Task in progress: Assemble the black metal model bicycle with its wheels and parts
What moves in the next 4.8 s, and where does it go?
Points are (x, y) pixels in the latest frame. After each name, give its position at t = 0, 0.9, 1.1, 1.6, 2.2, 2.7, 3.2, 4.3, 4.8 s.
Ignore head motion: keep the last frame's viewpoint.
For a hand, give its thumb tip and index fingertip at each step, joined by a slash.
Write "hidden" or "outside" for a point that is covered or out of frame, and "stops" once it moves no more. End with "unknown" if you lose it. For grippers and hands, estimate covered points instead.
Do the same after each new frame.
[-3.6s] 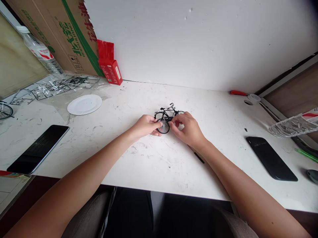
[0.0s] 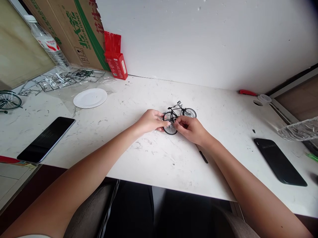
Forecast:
left hand: (172, 124)/(167, 119) (171, 123)/(163, 113) (171, 123)/(164, 113) (171, 123)/(164, 113) (172, 123)/(164, 113) (172, 124)/(162, 113) (172, 123)/(167, 120) (174, 124)/(161, 109) (174, 127)/(170, 118)
right hand: (175, 125)/(177, 128) (178, 122)/(180, 125) (182, 119)/(181, 120) (181, 121)/(182, 122) (178, 125)/(178, 126) (178, 124)/(178, 125) (179, 126)/(172, 125) (174, 119)/(168, 114) (175, 120)/(173, 121)

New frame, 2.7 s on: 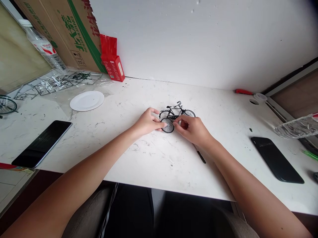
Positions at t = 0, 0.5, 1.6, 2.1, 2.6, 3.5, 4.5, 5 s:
black metal model bicycle: (174, 114) (174, 115) (172, 116) (173, 117) (174, 119) stops
black spoked model bicycle rear wheel: (167, 125) (168, 125) (168, 126) (169, 129) (170, 130) (170, 131) (167, 131) (168, 129)
left hand: (169, 125)/(159, 114) (169, 124)/(165, 120) (171, 125)/(158, 110) (172, 128)/(167, 118) stops
right hand: (175, 124)/(175, 126) (176, 126)/(169, 126) (171, 120)/(165, 115) (172, 121)/(170, 122) (176, 120)/(174, 123) (180, 121)/(176, 126) (179, 121)/(175, 125) (180, 120)/(175, 122)

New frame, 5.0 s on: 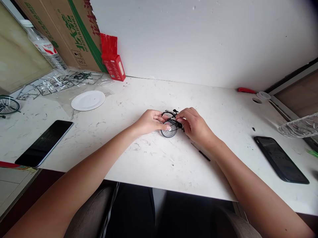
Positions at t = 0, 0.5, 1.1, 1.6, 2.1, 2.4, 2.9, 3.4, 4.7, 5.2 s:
black spoked model bicycle rear wheel: (169, 128) (171, 131) (171, 132) (170, 128) (170, 126) (170, 126) (170, 125) (171, 125) (170, 122) (170, 121)
left hand: (172, 130)/(170, 119) (173, 132)/(171, 122) (174, 132)/(172, 120) (172, 126)/(171, 123) (172, 125)/(172, 124) (172, 125)/(172, 124) (174, 125)/(173, 123) (174, 125)/(174, 123) (172, 120)/(171, 120) (174, 118)/(172, 118)
right hand: (182, 119)/(176, 122) (175, 123)/(168, 122) (176, 120)/(172, 121) (176, 121)/(173, 123) (177, 120)/(173, 123) (178, 120)/(171, 122) (178, 119)/(170, 122) (174, 122)/(175, 115) (176, 122)/(172, 120) (175, 121)/(172, 121)

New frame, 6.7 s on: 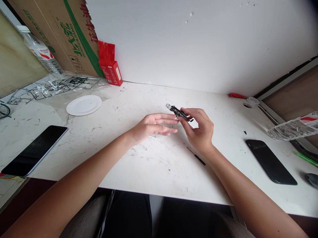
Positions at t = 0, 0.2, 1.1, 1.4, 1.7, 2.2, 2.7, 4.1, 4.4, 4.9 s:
black spoked model bicycle rear wheel: (175, 111) (174, 116) (166, 121) (166, 121) (166, 120) (167, 121) (168, 124) (170, 123) (171, 125) (167, 125)
left hand: (171, 128)/(178, 117) (170, 118)/(177, 119) (169, 121)/(169, 117) (169, 124)/(167, 114) (171, 125)/(170, 115) (170, 128)/(171, 115) (173, 130)/(174, 115) (171, 119)/(174, 121) (169, 127)/(175, 126) (166, 121)/(167, 115)
right hand: (182, 118)/(180, 110) (181, 122)/(178, 112) (173, 126)/(172, 115) (173, 123)/(174, 119) (173, 121)/(175, 122) (173, 120)/(173, 124) (170, 126)/(170, 128) (178, 119)/(173, 128) (173, 120)/(174, 128) (172, 122)/(175, 129)

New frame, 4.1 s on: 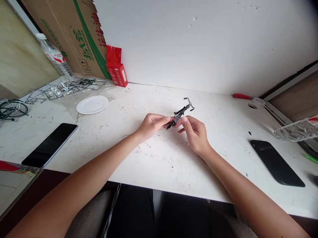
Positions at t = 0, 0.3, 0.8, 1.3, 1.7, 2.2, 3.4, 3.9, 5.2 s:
black metal model bicycle: (180, 114) (180, 114) (178, 115) (179, 113) (171, 111) (171, 110) (145, 91) (137, 87) (156, 99)
black spoked model bicycle rear wheel: (173, 122) (174, 124) (170, 124) (171, 122) (170, 126) (170, 124) (153, 104) (146, 100) (159, 112)
left hand: (174, 117)/(177, 120) (172, 126)/(178, 125) (170, 120)/(170, 114) (171, 116)/(173, 115) (172, 121)/(173, 119) (172, 120)/(174, 123) (156, 100)/(153, 103) (149, 97)/(144, 99) (161, 111)/(157, 113)
right hand: (181, 118)/(176, 126) (176, 119)/(177, 127) (175, 121)/(178, 127) (178, 120)/(180, 127) (176, 122)/(177, 127) (177, 121)/(175, 124) (182, 118)/(180, 117) (187, 129)/(191, 130) (185, 142)/(186, 143)

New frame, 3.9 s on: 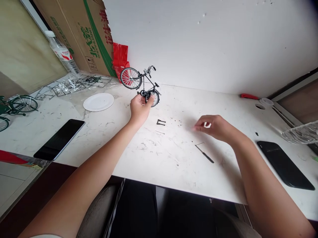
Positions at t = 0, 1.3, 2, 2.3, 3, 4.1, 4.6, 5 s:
black metal model bicycle: (144, 85) (162, 97) (133, 79) (112, 76) (149, 87) (150, 90) stops
black spoked model bicycle rear wheel: (153, 99) (165, 110) (144, 91) (129, 87) (154, 99) (156, 102) stops
left hand: (155, 95)/(150, 98) (167, 109)/(162, 111) (148, 88)/(143, 90) (130, 81)/(126, 83) (156, 98)/(151, 102) (155, 101)/(151, 103) stops
right hand: (193, 128)/(197, 130) (191, 141)/(191, 142) (189, 127)/(186, 127) (195, 118)/(193, 119) (190, 123)/(190, 125) (189, 124)/(189, 127) stops

